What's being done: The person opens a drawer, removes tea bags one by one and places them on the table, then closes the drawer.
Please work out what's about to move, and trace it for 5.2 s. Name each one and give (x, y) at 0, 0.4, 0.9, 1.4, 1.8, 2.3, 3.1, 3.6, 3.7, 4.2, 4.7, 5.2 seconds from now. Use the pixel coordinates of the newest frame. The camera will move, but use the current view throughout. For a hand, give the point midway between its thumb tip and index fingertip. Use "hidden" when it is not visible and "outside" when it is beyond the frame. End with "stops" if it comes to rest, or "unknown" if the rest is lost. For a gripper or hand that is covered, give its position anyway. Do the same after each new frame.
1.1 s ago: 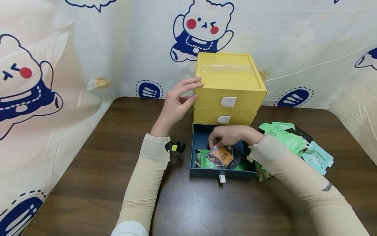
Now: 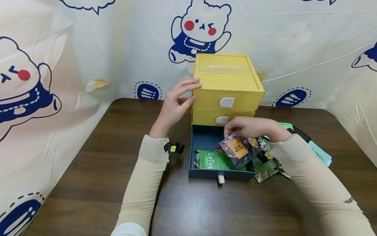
dark tea bag with orange label: (239, 149) (256, 147) (273, 151) (267, 154) (263, 161) stops
flat green LeTea packet: (218, 161) (218, 161) (218, 161) (218, 161) (218, 161) (218, 161) (218, 161) (219, 158) (219, 158) (219, 159) (222, 153) (232, 145)
right hand: (225, 137) (244, 135) (262, 139) (256, 139) (250, 137) (222, 134) (202, 149) (204, 151) (204, 151) (204, 149) (209, 139) (220, 130)

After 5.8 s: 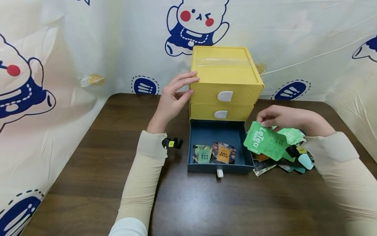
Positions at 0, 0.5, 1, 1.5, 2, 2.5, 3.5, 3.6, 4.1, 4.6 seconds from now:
flat green LeTea packet: (267, 142) (276, 146) (271, 152) stops
dark tea bag with green label: (204, 155) (204, 155) (204, 155) (204, 155) (204, 155) (201, 155) (205, 149) (204, 145) (216, 140) (249, 135)
right hand: (257, 127) (266, 132) (246, 127) (202, 133) (191, 144) (192, 143) (196, 133) (196, 129) (211, 121) (247, 117)

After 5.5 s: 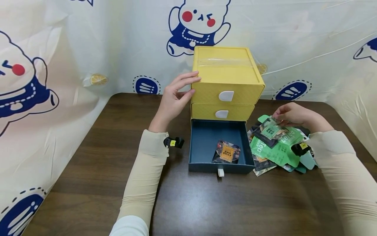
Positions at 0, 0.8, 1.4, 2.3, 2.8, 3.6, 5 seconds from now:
dark tea bag with orange label: (227, 153) (227, 153) (227, 153) (220, 154) (223, 148) (265, 130) (291, 127)
right hand: (269, 118) (223, 130) (213, 142) (210, 143) (215, 135) (261, 116) (253, 139)

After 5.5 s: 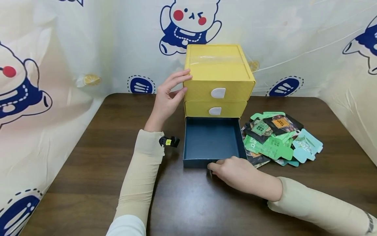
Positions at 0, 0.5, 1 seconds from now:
dark blue drawer with white pull tab: (214, 144) (212, 131) (209, 124)
right hand: (207, 170) (207, 145) (206, 130)

